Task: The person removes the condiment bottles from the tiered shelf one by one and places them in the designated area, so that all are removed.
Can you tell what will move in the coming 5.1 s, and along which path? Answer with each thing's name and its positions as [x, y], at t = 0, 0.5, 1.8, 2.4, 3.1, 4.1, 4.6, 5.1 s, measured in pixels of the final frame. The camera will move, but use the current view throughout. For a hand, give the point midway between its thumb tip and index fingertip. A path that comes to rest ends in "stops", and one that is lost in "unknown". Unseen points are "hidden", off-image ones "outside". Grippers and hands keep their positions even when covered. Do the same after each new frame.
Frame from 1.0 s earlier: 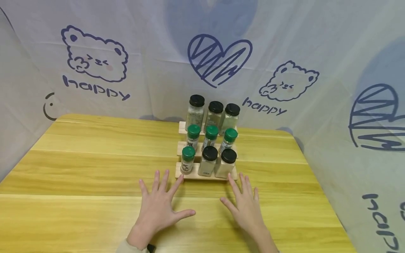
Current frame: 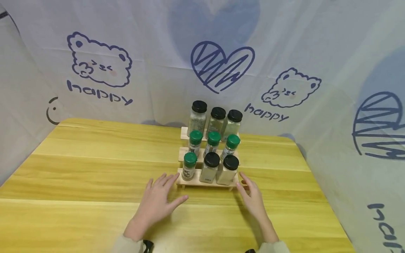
small green-capped spice bottle: [189, 166] [189, 166] [189, 167] [189, 166] [189, 166] [177, 167] [170, 162] [170, 157]
left hand: [183, 182] [182, 175] [186, 163] [189, 159] [191, 160] [178, 159] [171, 155] [172, 149]

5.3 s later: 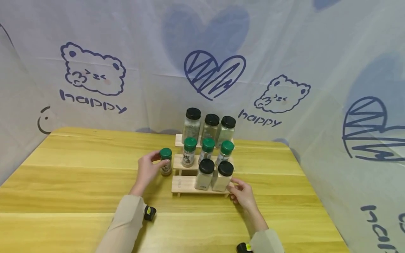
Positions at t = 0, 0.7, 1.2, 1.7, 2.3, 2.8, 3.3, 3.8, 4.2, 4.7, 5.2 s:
left hand: [167, 154] [171, 149] [170, 149] [167, 150] [166, 154] [175, 160] [182, 161] [193, 165] [199, 166] [204, 166] [206, 166]

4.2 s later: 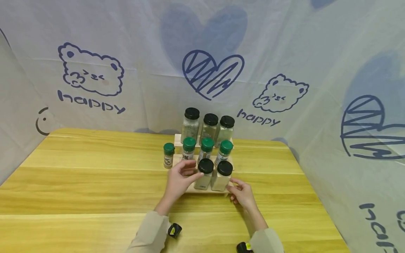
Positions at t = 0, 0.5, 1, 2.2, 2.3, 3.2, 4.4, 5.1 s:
black-capped jar of pale grey powder: [204, 174] [204, 174] [204, 174] [201, 175] [201, 175] [189, 176] [166, 172] [156, 167]
left hand: [198, 166] [203, 166] [205, 165] [201, 166] [201, 166] [189, 167] [166, 164] [156, 159]

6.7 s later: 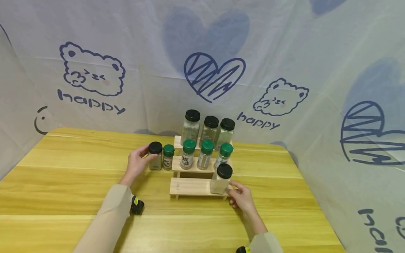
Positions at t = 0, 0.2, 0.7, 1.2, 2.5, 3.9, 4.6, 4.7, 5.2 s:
left hand: [155, 148] [155, 148] [153, 148] [148, 152] [165, 162] [207, 172] [218, 170] [218, 170] [222, 170]

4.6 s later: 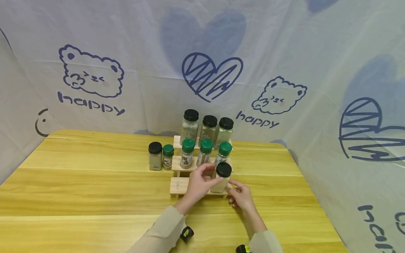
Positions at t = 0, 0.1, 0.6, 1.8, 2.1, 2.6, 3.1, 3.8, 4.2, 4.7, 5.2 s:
black-capped jar of beige powder: [221, 178] [221, 178] [221, 178] [215, 179] [211, 178] [202, 177] [191, 176] [171, 173] [164, 173] [154, 170] [146, 168]
left hand: [217, 169] [218, 169] [221, 169] [214, 170] [210, 169] [202, 169] [191, 168] [170, 165] [163, 164] [153, 163] [147, 161]

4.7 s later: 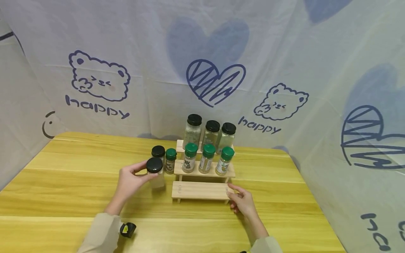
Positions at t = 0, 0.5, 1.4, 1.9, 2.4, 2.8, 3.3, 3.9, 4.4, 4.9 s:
black-capped jar of beige powder: [156, 173] [149, 171] [142, 164] [143, 161] stops
left hand: [156, 166] [150, 164] [143, 156] [144, 153] [145, 152] [145, 152] [142, 151] [138, 153] [143, 155] [153, 157]

